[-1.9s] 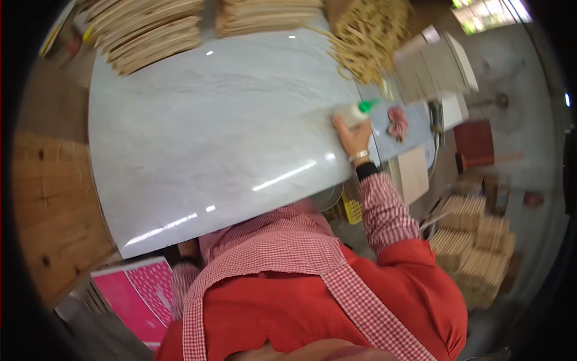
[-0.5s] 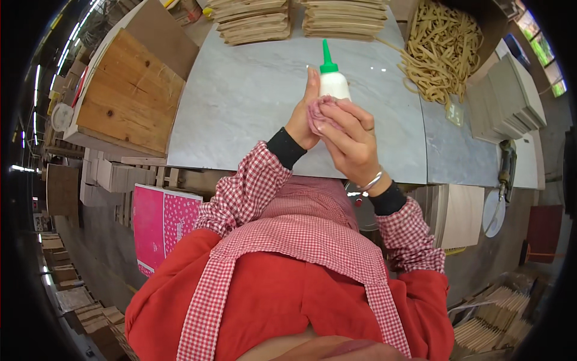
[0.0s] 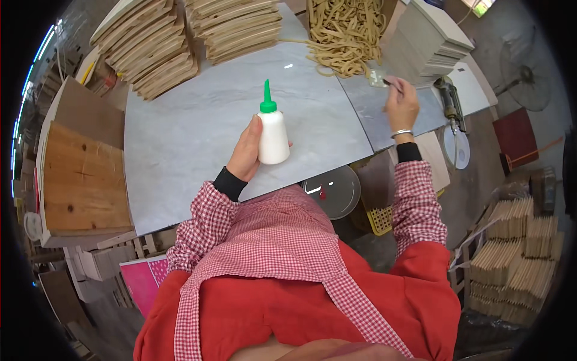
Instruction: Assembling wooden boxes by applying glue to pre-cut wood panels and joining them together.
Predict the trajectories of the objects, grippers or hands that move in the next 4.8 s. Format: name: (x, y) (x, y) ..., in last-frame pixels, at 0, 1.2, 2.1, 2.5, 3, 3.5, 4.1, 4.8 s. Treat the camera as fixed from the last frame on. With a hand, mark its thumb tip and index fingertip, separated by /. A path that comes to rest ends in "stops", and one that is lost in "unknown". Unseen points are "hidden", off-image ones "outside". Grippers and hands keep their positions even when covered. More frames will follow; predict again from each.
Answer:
white glue bottle with green nozzle: (272, 134) (386, 111) hidden hidden (385, 112) stops
pink rag: (393, 86) (403, 122) stops
pale framed wood panel with small knots: hidden outside outside outside (206, 49) (223, 164) (254, 159) (286, 154)
framed wood panel with large dark knot: hidden hidden outside outside hidden hidden (249, 159) (203, 163)
left hand: (253, 113)/(281, 116) (246, 24)/(229, 8) outside outside (171, 112)/(178, 95) (202, 197)/(209, 184) (270, 220)/(256, 204) (224, 229)/(199, 214)
right hand: (391, 85)/(394, 79) (367, 115)/(389, 103) outside outside (284, 94)/(290, 75) (285, 194)/(294, 183) (314, 102)/(295, 103) (316, 110)/(293, 116)

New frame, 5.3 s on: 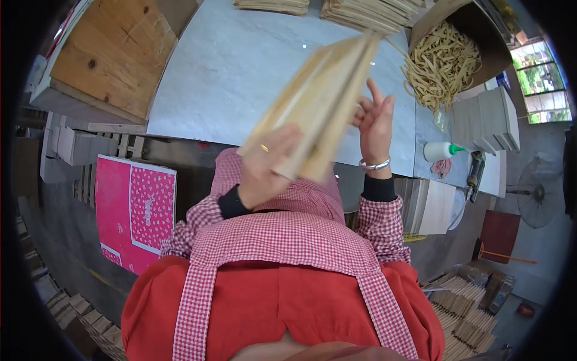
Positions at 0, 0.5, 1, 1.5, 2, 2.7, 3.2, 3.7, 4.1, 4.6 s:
white glue bottle with green nozzle: (438, 151) (438, 151) (438, 151) (438, 151) (438, 151) (436, 152) (406, 133) (396, 111) (382, 75) (368, 61)
pale framed wood panel with small knots: (344, 113) (308, 125) (284, 133) (285, 117) stops
framed wood panel with large dark knot: (305, 104) (347, 163) (342, 124) stops
left hand: (293, 163)/(295, 138) (272, 152)/(273, 146) (264, 185)/(263, 177) (249, 159)/(254, 155) (362, 166)/(366, 160) (349, 200)/(353, 190) (382, 153)/(376, 124) (385, 121)/(382, 114) (214, 160)/(213, 153) (245, 159)/(246, 152)
right hand: (392, 97)/(362, 84) (353, 74)/(361, 63) (320, 89)/(330, 73) (394, 124)/(394, 120) (365, 98)/(363, 92) (432, 152)/(441, 162) (391, 135)/(411, 134) (400, 122)/(406, 112) (386, 75)/(395, 74) (366, 60)/(382, 56)

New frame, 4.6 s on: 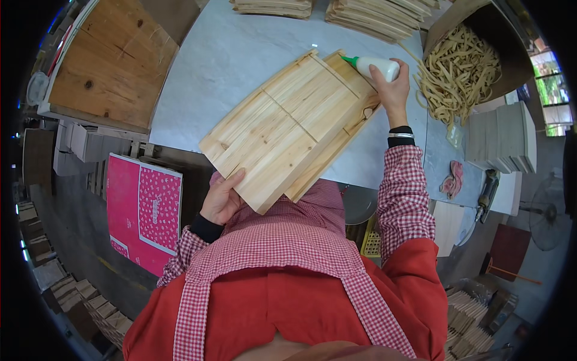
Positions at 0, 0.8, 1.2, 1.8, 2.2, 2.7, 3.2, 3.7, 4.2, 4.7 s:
white glue bottle with green nozzle: (375, 68) (403, 94) (410, 100) (391, 77) (374, 63) (390, 79) (402, 97) (343, 64) (387, 106) (316, 102)
right hand: (372, 67)/(391, 62) (400, 93)/(419, 91) (408, 99)/(425, 96) (395, 72)/(405, 74) (372, 61)/(389, 55) (388, 81)/(402, 70) (396, 94)/(411, 87) (343, 64)/(360, 54) (385, 107)/(401, 93) (319, 102)/(338, 90)

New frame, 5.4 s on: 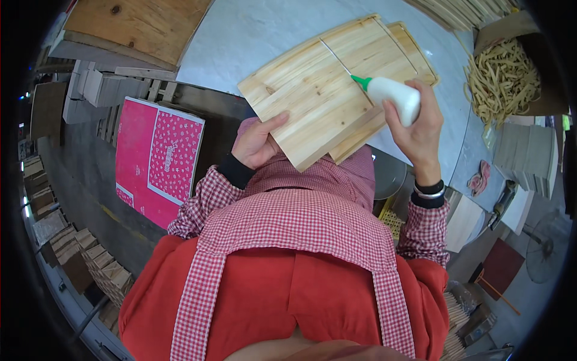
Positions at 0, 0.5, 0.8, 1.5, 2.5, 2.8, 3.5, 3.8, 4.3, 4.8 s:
white glue bottle with green nozzle: (391, 97) (421, 138) (446, 125) (441, 114) (369, 162) (375, 161) (442, 153) (445, 102) (401, 69) (420, 98)
pale framed wood panel with small knots: (320, 88) (330, 86) (330, 84) (326, 82) (337, 68) (313, 56) (255, 37) stops
framed wood panel with large dark knot: (365, 131) (365, 131) (365, 131) (365, 131) (365, 131) (365, 131) (365, 131) (370, 93) (367, 100) (364, 101)
left hand: (286, 114)/(292, 108) (281, 109)/(289, 103) (276, 106)/(286, 100) (276, 103)/(284, 98) (288, 79)/(297, 76) unknown
right hand: (390, 101)/(409, 82) (426, 139)/(438, 131) (456, 130)/(455, 127) (452, 115)/(452, 116) (378, 163)/(391, 149) (383, 165)/(397, 151) (457, 163)/(453, 151) (454, 105)/(455, 104) (401, 68)/(417, 64) (419, 97)/(437, 89)

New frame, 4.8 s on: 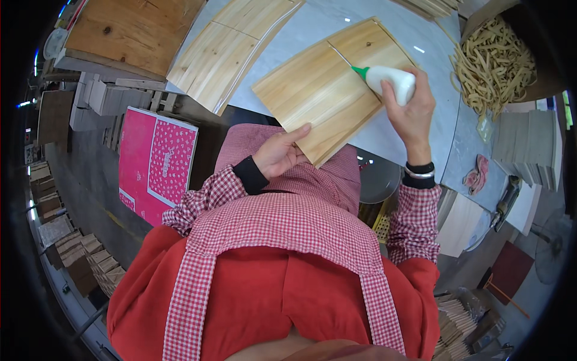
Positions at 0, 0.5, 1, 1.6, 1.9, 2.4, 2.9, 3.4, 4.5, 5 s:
white glue bottle with green nozzle: (388, 83) (427, 129) (458, 100) (444, 109) (421, 131) (383, 161) (414, 166) (487, 189) (472, 129) (470, 115)
framed wood panel with large dark knot: (326, 93) (341, 89) (348, 82) (342, 81) (341, 79) (338, 80) (343, 67) hidden hidden hidden
left hand: (307, 125)/(315, 128) (299, 118)/(312, 120) (287, 114)/(304, 114) (289, 109)/(305, 109) (296, 101)/(310, 99) (303, 95)/(314, 93) (290, 99)/(306, 93) outside unknown
right hand: (386, 83)/(405, 72) (432, 128)/(442, 124) (467, 102)/(466, 106) (457, 107)/(456, 109) (434, 128)/(436, 125) (395, 160)/(403, 148) (427, 179)/(432, 158) (494, 217)/(496, 186) (490, 150)/(473, 131) (488, 142)/(480, 122)

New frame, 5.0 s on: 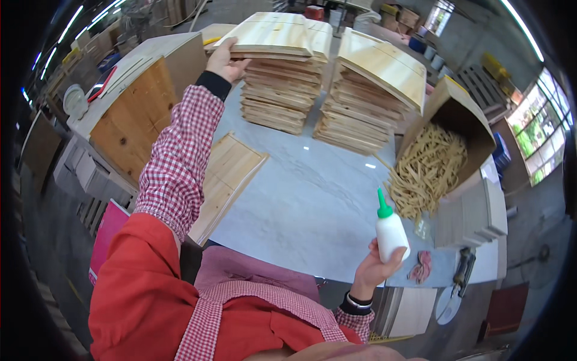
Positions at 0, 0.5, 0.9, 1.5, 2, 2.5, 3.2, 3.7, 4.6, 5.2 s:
white glue bottle with green nozzle: (391, 235) (395, 236) (357, 187) (358, 171) (423, 248) (419, 250) (355, 191) (350, 200) (359, 193) (344, 189)
wood panel with X brace: (269, 32) (278, 222) (296, 243) (246, 222) (293, 246) (307, 247) (311, 261) (314, 271) (321, 267) (321, 267)
wood panel with X brace: (269, 54) (279, 114) (289, 174) (305, 258) (293, 237) (281, 215) (292, 248) (270, 246) hidden hidden
left hand: (234, 38)/(235, 43) (220, 243)/(229, 233) (247, 269)/(252, 270) (218, 269)/(210, 246) (269, 284)/(283, 273) (271, 261)/(271, 243) (255, 271)/(259, 267) (247, 271)/(248, 262) unknown
right hand: (407, 249)/(403, 235) (398, 248)/(409, 237) (362, 190)/(373, 189) (368, 180)/(372, 169) (432, 262)/(429, 242) (421, 262)/(425, 252) (357, 188)/(369, 185) (354, 202)/(366, 197) (359, 193)/(369, 192) (342, 186)/(361, 182)

